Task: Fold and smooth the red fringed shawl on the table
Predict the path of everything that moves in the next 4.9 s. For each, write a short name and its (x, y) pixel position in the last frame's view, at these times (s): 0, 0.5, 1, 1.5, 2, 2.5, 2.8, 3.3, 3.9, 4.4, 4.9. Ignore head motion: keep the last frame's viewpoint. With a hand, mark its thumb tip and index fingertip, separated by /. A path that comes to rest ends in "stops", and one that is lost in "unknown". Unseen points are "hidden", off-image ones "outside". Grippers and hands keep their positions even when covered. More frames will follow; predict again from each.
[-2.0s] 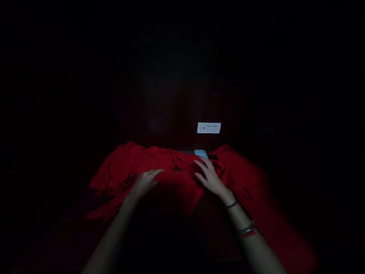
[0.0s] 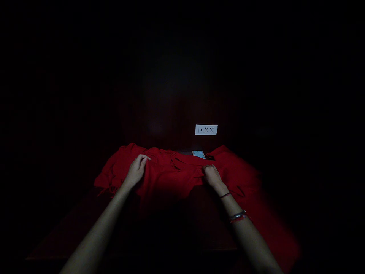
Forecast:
red fringed shawl: (163, 174) (160, 179) (153, 174) (159, 177) (159, 173) (155, 173) (159, 180) (158, 175) (159, 181) (166, 176) (161, 184)
left hand: (146, 159)/(148, 160) (128, 151)/(129, 153) (124, 138)/(127, 140) (145, 168)/(141, 156) (131, 147)/(137, 146) (109, 150)/(110, 150) (147, 169)/(147, 162) (178, 168)/(179, 172) (164, 142)/(166, 147) (142, 142)/(143, 146) (163, 144)/(164, 148)
right hand: (207, 174)/(202, 169) (200, 176)/(195, 168) (176, 180)/(178, 180) (194, 162)/(194, 164) (218, 155)/(215, 153) (219, 149)/(218, 149) (211, 158)/(213, 163) (202, 187)/(202, 180) (176, 167)/(179, 153) (217, 158)/(211, 154) (179, 175)/(181, 162)

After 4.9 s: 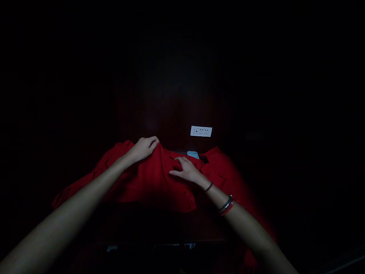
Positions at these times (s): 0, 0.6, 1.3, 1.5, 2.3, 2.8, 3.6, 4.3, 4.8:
red fringed shawl: (154, 179) (152, 177) (138, 169) (139, 176) (147, 178) (149, 179) (136, 186) (142, 179) (157, 164)
left hand: (158, 142)/(159, 146) (158, 135)/(159, 140) (81, 130)/(75, 133) (88, 145)/(88, 143) (184, 154)/(185, 155) (182, 143)/(183, 144) (125, 134)/(126, 136) (141, 139)/(140, 136) (122, 135)/(125, 131)
right hand: (172, 172)/(175, 159) (171, 166)/(170, 164) (227, 147)/(224, 147) (239, 141)/(235, 139) (199, 136)/(197, 136) (203, 144)/(200, 143) (214, 152)/(212, 150) (188, 149)/(184, 148) (240, 122)/(243, 124)

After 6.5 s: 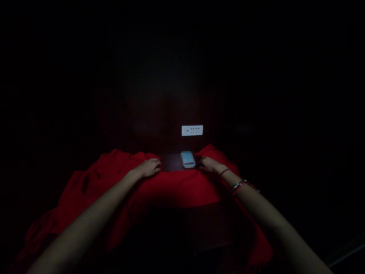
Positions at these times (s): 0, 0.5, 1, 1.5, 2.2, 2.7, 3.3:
red fringed shawl: (145, 194) (152, 185) (137, 172) (121, 197) (121, 179) (123, 193) (114, 193)
right hand: (201, 168)/(200, 166) (206, 161)/(205, 163) (204, 149)/(202, 150) (190, 220)/(181, 201) (211, 154)/(208, 153) (193, 186)/(190, 180) (153, 172)/(156, 167)

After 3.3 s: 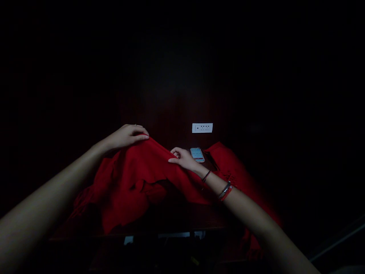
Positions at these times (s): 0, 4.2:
red fringed shawl: (140, 174) (146, 161)
left hand: (150, 137)/(150, 139) (120, 138)/(120, 141)
right hand: (168, 160)/(171, 157) (246, 131)/(247, 131)

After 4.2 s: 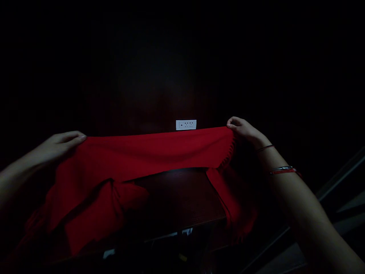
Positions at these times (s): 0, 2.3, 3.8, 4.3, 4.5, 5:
red fringed shawl: (123, 164) (138, 177) (125, 184) stops
right hand: (226, 126)/(227, 126) (209, 146)/(210, 148) (183, 178)/(180, 169) (185, 168)/(183, 168) (187, 170)/(184, 173) (184, 173)/(184, 174)

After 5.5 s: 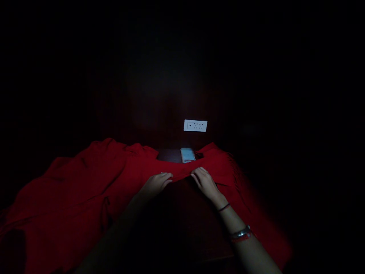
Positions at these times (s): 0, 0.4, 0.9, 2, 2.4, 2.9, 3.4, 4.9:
red fringed shawl: (120, 186) (119, 190) stops
left hand: (171, 180)/(172, 179) (170, 179)/(169, 180) (171, 180)/(171, 179) (177, 181)/(177, 183) (168, 174)/(168, 176) (176, 180)/(176, 181) (170, 176)/(169, 176) (166, 171)/(167, 173)
right hand: (192, 175)/(191, 177) (189, 182)/(187, 173) (186, 182)/(185, 180) (188, 181)/(186, 180) (193, 175)/(191, 176) (192, 176)/(191, 176) (199, 173)/(194, 172) (197, 182)/(198, 182)

